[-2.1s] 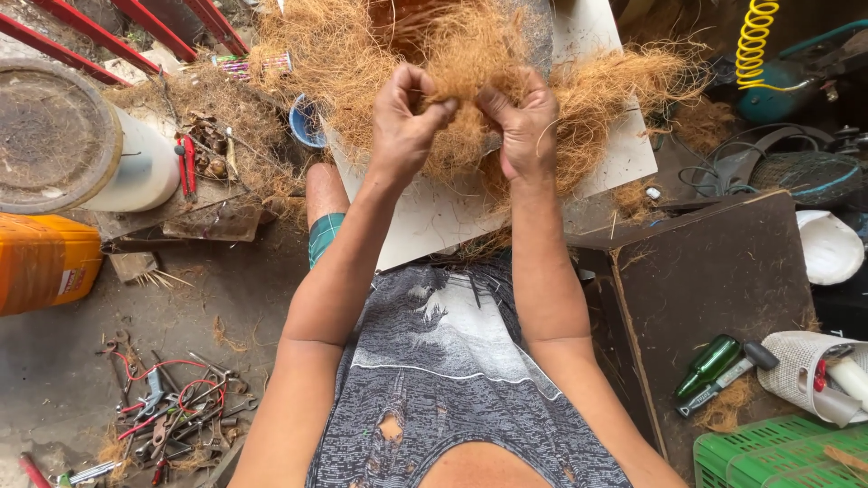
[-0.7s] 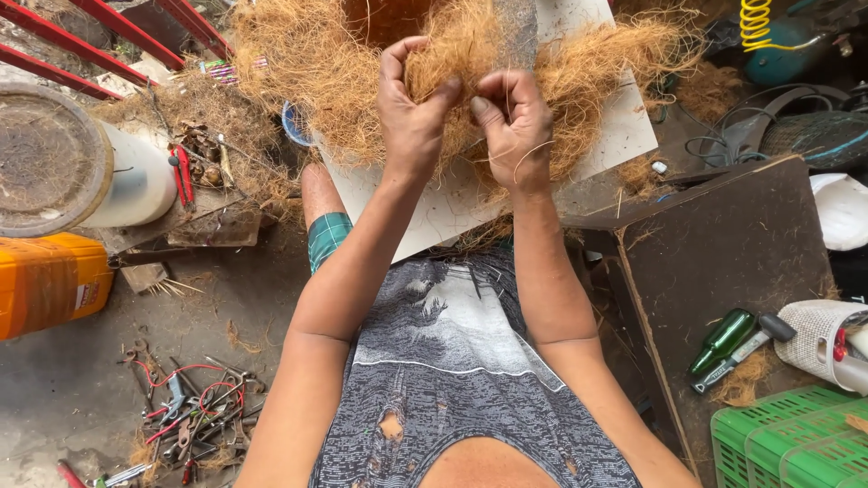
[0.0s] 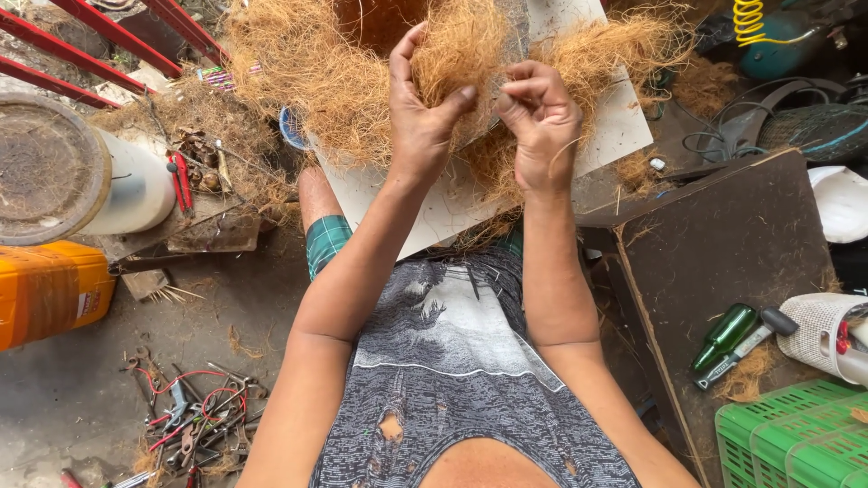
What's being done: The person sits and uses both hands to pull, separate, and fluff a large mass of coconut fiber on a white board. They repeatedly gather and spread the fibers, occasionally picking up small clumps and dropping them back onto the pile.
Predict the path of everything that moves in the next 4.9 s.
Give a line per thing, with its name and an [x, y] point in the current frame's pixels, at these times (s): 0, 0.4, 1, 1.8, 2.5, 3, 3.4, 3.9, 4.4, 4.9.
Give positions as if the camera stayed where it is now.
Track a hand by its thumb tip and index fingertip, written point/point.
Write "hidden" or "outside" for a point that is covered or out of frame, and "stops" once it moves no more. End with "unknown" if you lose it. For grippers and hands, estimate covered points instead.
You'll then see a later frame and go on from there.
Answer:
clump of coconut fiber: [457, 52] [452, 57] [435, 51] [487, 63] [459, 78] [453, 63] [454, 72] [457, 81] [450, 97] [441, 113]
left hand: [479, 84]/[422, 26] [466, 85]/[414, 32] [447, 78]/[395, 28] [498, 106]/[460, 47] [428, 75]/[420, 77] [429, 73]/[398, 26] [433, 66]/[411, 59] [395, 60]/[408, 62] [380, 81]/[380, 76] [81, 93]/[90, 73]
right hand: [500, 95]/[508, 94] [575, 75]/[583, 77] [629, 113]/[631, 110] [506, 79]/[505, 80] [485, 56]/[508, 60] [492, 48]/[518, 39] [486, 65]/[509, 22] [502, 36]/[526, 14] [506, 30]/[526, 0] [515, 44]/[511, 36]

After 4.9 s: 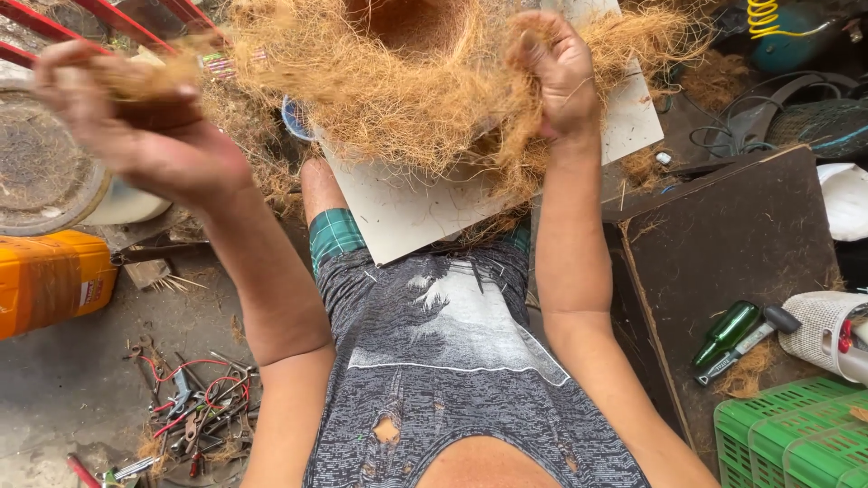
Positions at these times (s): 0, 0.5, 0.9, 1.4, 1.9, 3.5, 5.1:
clump of coconut fiber: [448, 106] [460, 99] [463, 106] [445, 114] [412, 112] [466, 109] [413, 110]
left hand: [76, 83]/[85, 61] [449, 136]/[452, 102] [442, 140]/[447, 110] [328, 136]/[344, 120] [281, 118]/[271, 80] [427, 125]/[435, 120] [387, 171]/[389, 145]
right hand: [526, 35]/[521, 27] [494, 73]/[504, 31] [516, 81]/[526, 65] [516, 84]/[521, 82] [565, 72]/[569, 57] [544, 95]/[558, 86] [494, 16]/outside

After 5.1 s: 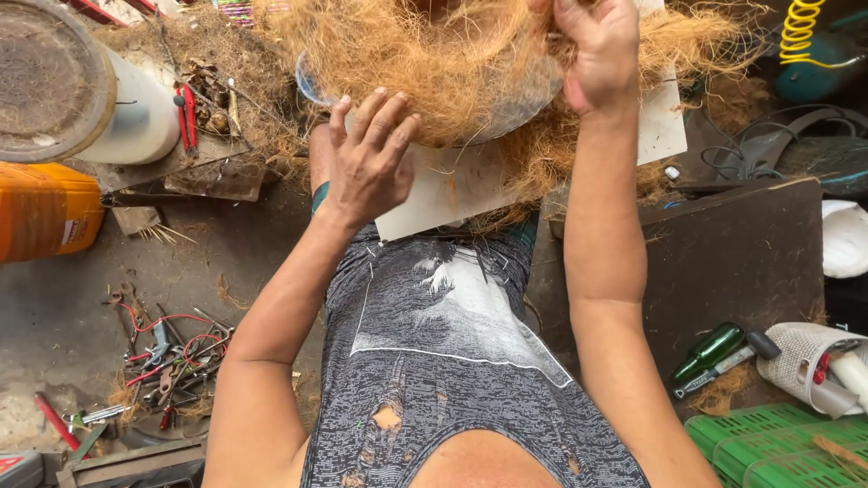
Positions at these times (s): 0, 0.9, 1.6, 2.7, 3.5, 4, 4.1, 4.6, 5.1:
clump of coconut fiber: [454, 81] [442, 85] [451, 95] [446, 83] [437, 87] stops
left hand: [410, 144]/[418, 116] [457, 109]/[437, 75] [436, 83]/[429, 74] [455, 122]/[452, 102] [445, 162]/[452, 147] [398, 162]/[403, 150] [375, 142]/[371, 128] [355, 119]/[355, 125] [320, 129]/[323, 131]
right hand: outside [488, 73]/[490, 77] [465, 79]/[463, 81] [500, 80]/[500, 85] [609, 185]/[618, 224] [514, 304]/[520, 292] [503, 307]/[508, 287] [380, 150]/[375, 93] [386, 140]/[378, 91]

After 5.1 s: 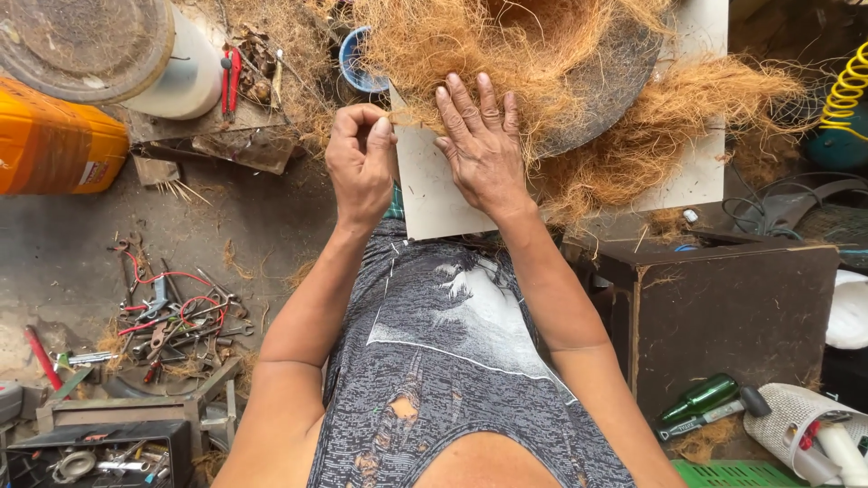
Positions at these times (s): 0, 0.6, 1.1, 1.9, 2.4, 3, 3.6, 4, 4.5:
left hand: [382, 120]/[384, 122] [334, 120]/[316, 107] [496, 196]/[503, 177] [538, 135]/[522, 67] [483, 113]/[470, 54] [467, 140]/[473, 138] [505, 174]/[510, 123] [606, 232]/[635, 199] [638, 147]/[669, 132]
right hand: [436, 139]/[439, 91] [458, 146]/[460, 119] [552, 130]/[587, 97] [571, 80]/[566, 83] [527, 109]/[537, 65] [487, 129]/[489, 136] [502, 157]/[509, 129] [777, 139]/[842, 88] [768, 161]/[774, 122]

